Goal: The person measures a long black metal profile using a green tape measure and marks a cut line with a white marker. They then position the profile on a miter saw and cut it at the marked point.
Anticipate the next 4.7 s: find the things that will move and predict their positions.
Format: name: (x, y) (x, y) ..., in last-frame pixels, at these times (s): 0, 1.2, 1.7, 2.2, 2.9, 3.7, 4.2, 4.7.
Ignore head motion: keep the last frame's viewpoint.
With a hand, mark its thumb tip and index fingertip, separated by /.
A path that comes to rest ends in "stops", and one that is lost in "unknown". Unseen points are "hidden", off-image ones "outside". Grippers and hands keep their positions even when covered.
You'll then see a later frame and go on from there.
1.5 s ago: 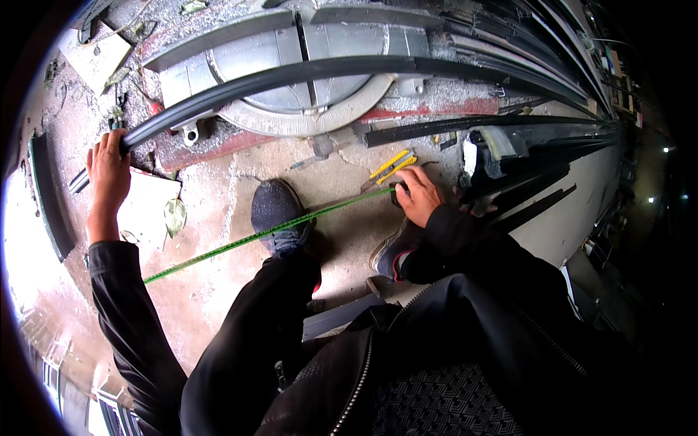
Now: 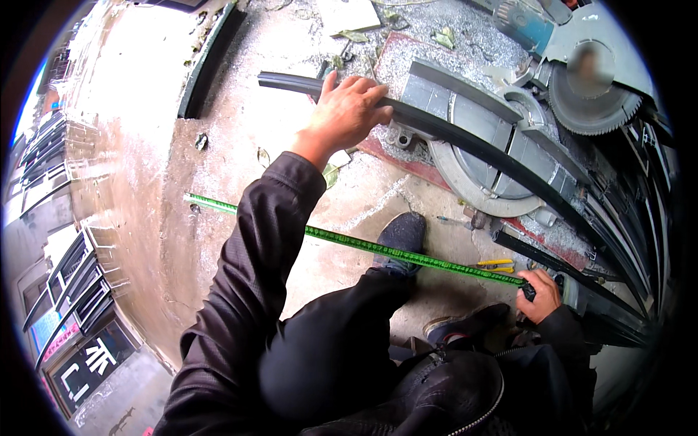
long black metal profile: (491, 156) (500, 162) (500, 161) (499, 162) (511, 170) (519, 183) stops
green tape measure: (371, 247) (456, 126) (457, 125) (456, 126) (481, 136) (492, 147) (489, 147) (487, 145)
left hand: (388, 113)/(385, 90) (427, 124)/(427, 97) (425, 119)/(423, 102) (423, 123)/(420, 104) (391, 107)/(393, 95) (370, 102)/(376, 91) stops
right hand: (523, 293)/(523, 275) (600, 233)/(596, 219) (598, 231)/(595, 218) (600, 225)/(597, 215) (586, 218)/(583, 204) (575, 211)/(572, 199) (573, 209)/(569, 199) (564, 201)/(561, 191)

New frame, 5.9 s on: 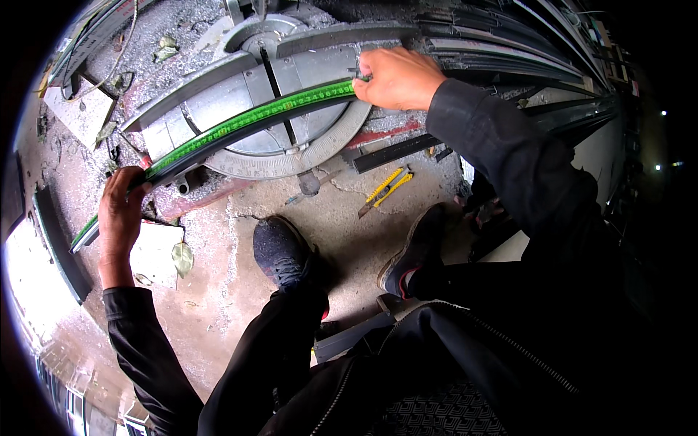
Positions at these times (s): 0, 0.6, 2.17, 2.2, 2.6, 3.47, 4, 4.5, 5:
long black metal profile: (316, 107) (316, 89) (269, 124) stops
green tape measure: (229, 126) (228, 128) (185, 149) (185, 148) (186, 147) (178, 152) stops
left hand: (143, 186)/(140, 173) (141, 187)/(138, 173) (159, 176)/(151, 165) stops
right hand: (359, 84)/(374, 73) (355, 89)/(355, 76) (359, 82)/(370, 73) (358, 82)/(370, 74) (359, 83)/(368, 71) (342, 84)/(347, 78) (340, 83)/(345, 78) (339, 79)/(342, 74) (338, 79)/(340, 73)

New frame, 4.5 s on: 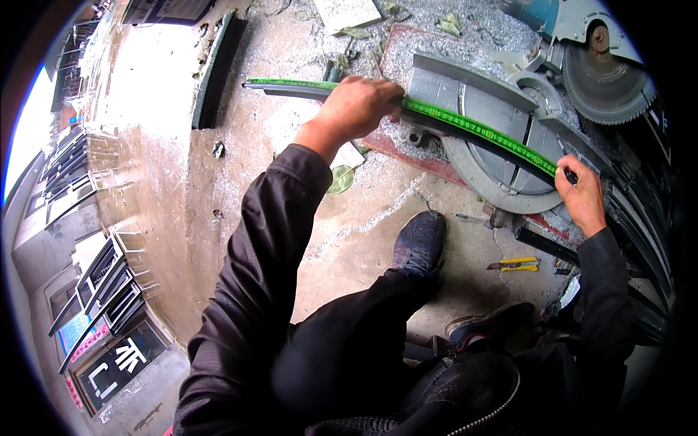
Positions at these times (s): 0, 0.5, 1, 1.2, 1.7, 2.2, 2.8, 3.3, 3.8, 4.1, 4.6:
long black metal profile: (507, 156) (508, 156) (509, 156) (508, 156) (508, 156) (509, 157) (526, 170) (528, 171) (548, 165) stops
green tape measure: (429, 109) (429, 109) (432, 109) (430, 110) (428, 109) (439, 116) (478, 132) (482, 135) stops
left hand: (397, 108)/(400, 94) (396, 110)/(398, 94) (397, 108)/(398, 94) (396, 109)/(396, 95) (396, 108)/(396, 94) (388, 108)/(399, 93) (378, 105)/(389, 92) (376, 104)/(386, 92) (377, 104)/(387, 91) stops
right hand: (560, 168)/(562, 166) (560, 168)/(562, 165) (562, 170)/(564, 165) (559, 169)/(561, 164) (560, 169)/(561, 163) (558, 175)/(560, 171) (566, 184)/(572, 183) (566, 184)/(575, 176) stops

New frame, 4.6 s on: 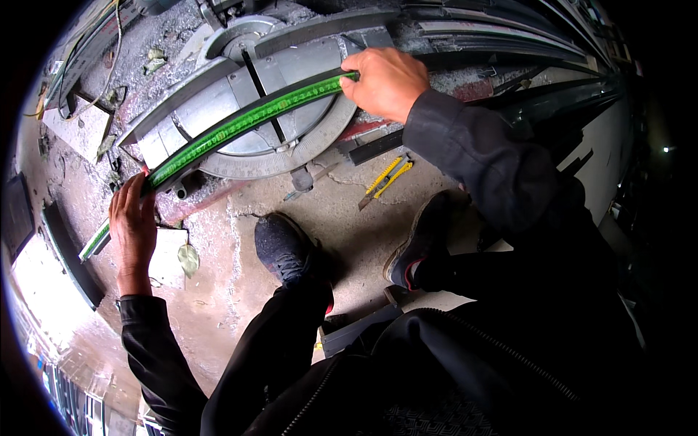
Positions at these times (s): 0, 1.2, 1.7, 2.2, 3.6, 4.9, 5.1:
green tape measure: (224, 133) (201, 149) (205, 146) (207, 145) (215, 142) (226, 134) (222, 138)
black metal bar: (389, 142) (389, 142) (389, 142) (389, 142) (389, 142) (448, 125) (448, 126)
left hand: (147, 194)/(142, 173) (307, 150)/(303, 100) (326, 136)/(320, 86) (323, 138)/(321, 87) (329, 134)/(328, 83) stops
right hand: (346, 79)/(350, 65) (331, 87)/(335, 74) (326, 89)/(332, 76) (326, 88)/(331, 73) (335, 92)/(338, 70) (359, 140)/(368, 154) (369, 133)/(377, 147)

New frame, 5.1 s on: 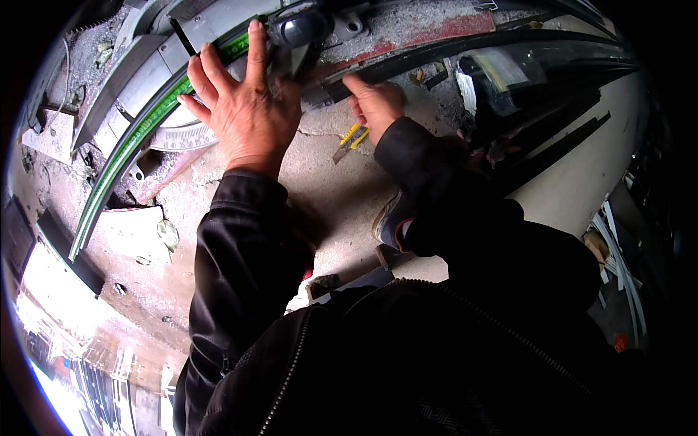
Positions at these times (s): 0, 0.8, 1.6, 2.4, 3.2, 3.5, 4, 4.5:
white marker: hidden (347, 109) (340, 59) (355, 17) outside outside outside outside
black metal bar: (425, 56) (378, 42) stops
right hand: (342, 76)/(354, 90) (341, 92)/(346, 100) (319, 72)/(324, 58) (316, 25)/(327, 29) (256, 0)/outside outside (253, 3)/outside (253, 5)/outside

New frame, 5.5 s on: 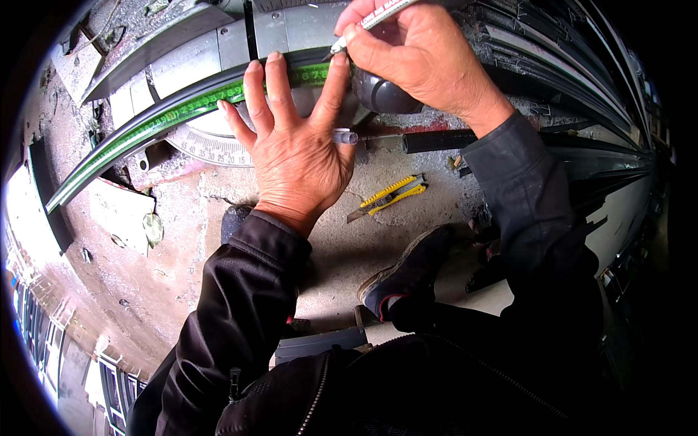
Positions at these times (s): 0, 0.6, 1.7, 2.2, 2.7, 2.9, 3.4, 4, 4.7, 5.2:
green tape measure: (194, 107) (195, 106) (193, 108) (193, 106) (183, 111) (180, 112) (175, 117) (170, 117) (164, 118) (130, 117)
white marker: (377, 17) (375, 19) (373, 17) (487, 98) (410, 142) (389, 138) (413, 138) (377, 174) (378, 193) (380, 214)
translucent marker cap: (345, 136) (346, 136) (344, 136) (346, 134) (344, 132) (343, 134) (354, 135) hidden hidden (349, 218)
right hand: (351, 40)/(353, 37) (349, 42)/(355, 39) (347, 32)/(352, 33) (422, 95)/(434, 82) (369, 140)/(377, 130) (350, 139)/(365, 130) (386, 123)/(386, 123) (360, 168)/(368, 173) (371, 104)/(424, 52) (368, 121)/(408, 80)

